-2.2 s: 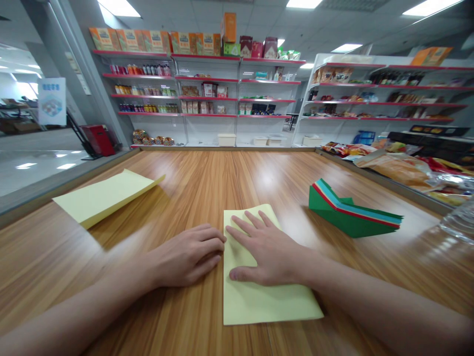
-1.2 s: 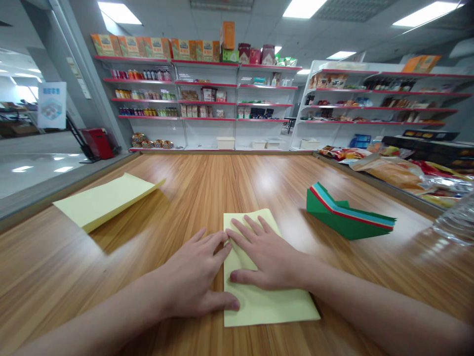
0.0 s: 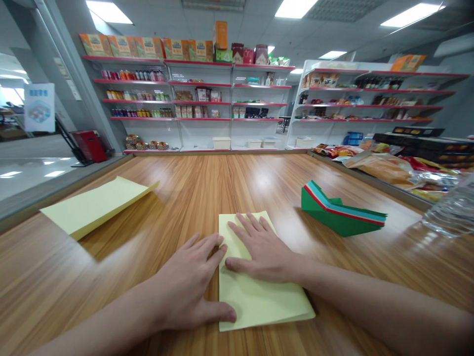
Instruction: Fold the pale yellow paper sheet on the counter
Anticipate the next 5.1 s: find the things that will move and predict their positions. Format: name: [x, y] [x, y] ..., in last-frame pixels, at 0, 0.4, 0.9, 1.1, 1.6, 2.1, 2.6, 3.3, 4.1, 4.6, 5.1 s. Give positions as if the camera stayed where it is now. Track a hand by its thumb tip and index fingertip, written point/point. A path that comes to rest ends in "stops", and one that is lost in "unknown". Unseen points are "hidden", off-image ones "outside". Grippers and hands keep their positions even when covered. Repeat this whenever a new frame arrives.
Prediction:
left hand: [237, 323]/[227, 259] [238, 321]/[228, 257] [239, 320]/[230, 252] [239, 319]/[230, 252] [240, 320]/[231, 255] [239, 320]/[230, 255] [239, 319]/[230, 260] [239, 319]/[231, 257] [241, 314]/[231, 254] [241, 314]/[229, 248] [241, 317]/[231, 247]
right hand: [231, 265]/[229, 225] [230, 260]/[231, 222] [236, 234]/[243, 213] [243, 233]/[242, 215] [248, 265]/[244, 250] [264, 223]/[262, 228] [250, 265]/[245, 265] [255, 222]/[260, 227] [247, 193]/[250, 203] [248, 238]/[257, 245] [278, 281]/[289, 292]

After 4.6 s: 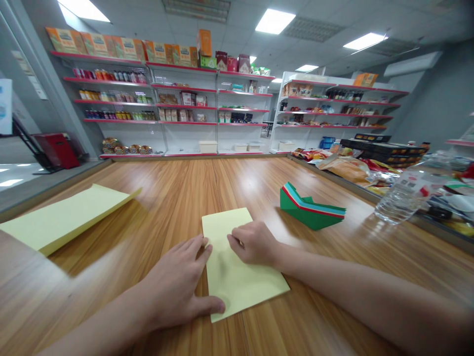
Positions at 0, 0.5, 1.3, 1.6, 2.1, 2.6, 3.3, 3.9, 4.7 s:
folded pale yellow paper sheet: [236, 256] [236, 256] [239, 255] [239, 250] [221, 252] [214, 269] [209, 274] [208, 275] [204, 272]
left hand: [225, 308]/[214, 249] [224, 311]/[215, 248] [224, 309]/[217, 249] [224, 309]/[218, 246] [195, 226]/[200, 224] [199, 235]/[203, 242] [192, 228]/[198, 237] [190, 227]/[196, 238] [185, 222]/[186, 241]
right hand: [232, 238]/[241, 244] [258, 275]/[268, 283] [251, 220]/[255, 223] [243, 211]/[251, 215] [235, 211]/[230, 216] [232, 217]/[228, 228] [228, 223]/[226, 230] [237, 211]/[239, 236] [231, 224]/[239, 249]

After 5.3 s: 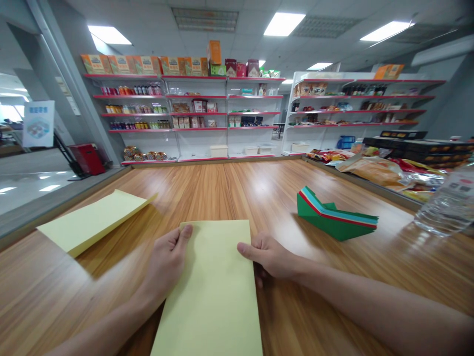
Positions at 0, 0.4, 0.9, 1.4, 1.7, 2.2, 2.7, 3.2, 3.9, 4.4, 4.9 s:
folded pale yellow paper sheet: [213, 282] [213, 279] [211, 277] [211, 275] [208, 270] [203, 265] [199, 261] [194, 256] [207, 231] [217, 234] [219, 238]
left hand: [192, 227]/[187, 250] [192, 226]/[190, 247] [188, 223]/[189, 242] [185, 221]/[186, 240] [180, 221]/[182, 239] [174, 218]/[176, 237] [167, 218]/[173, 232] [162, 216]/[168, 229] [190, 226]/[196, 230] [198, 232]/[202, 228] [202, 237]/[208, 236]
right hand: [240, 243]/[252, 277] [240, 244]/[256, 281] [239, 254]/[258, 290] [238, 259]/[259, 291] [237, 264]/[257, 293] [236, 266]/[257, 291] [235, 269]/[258, 294] [236, 269]/[258, 291] [239, 250]/[257, 274] [240, 244]/[242, 258] [247, 235]/[237, 243]

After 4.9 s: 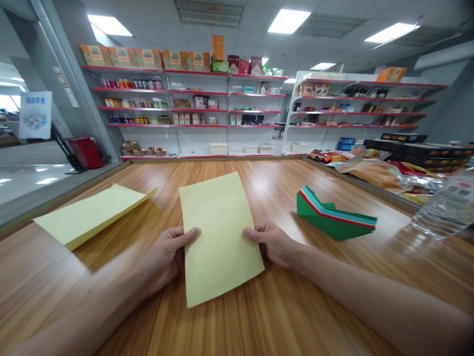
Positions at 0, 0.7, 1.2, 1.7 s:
folded pale yellow paper sheet: [218, 234] [227, 246] [219, 240] [216, 236]
left hand: [201, 233]/[207, 232] [196, 251]/[204, 235] [202, 266]/[220, 248] unknown
right hand: [247, 232]/[236, 239] [248, 241]/[236, 229] [244, 268]/[227, 255] [247, 235]/[260, 252]

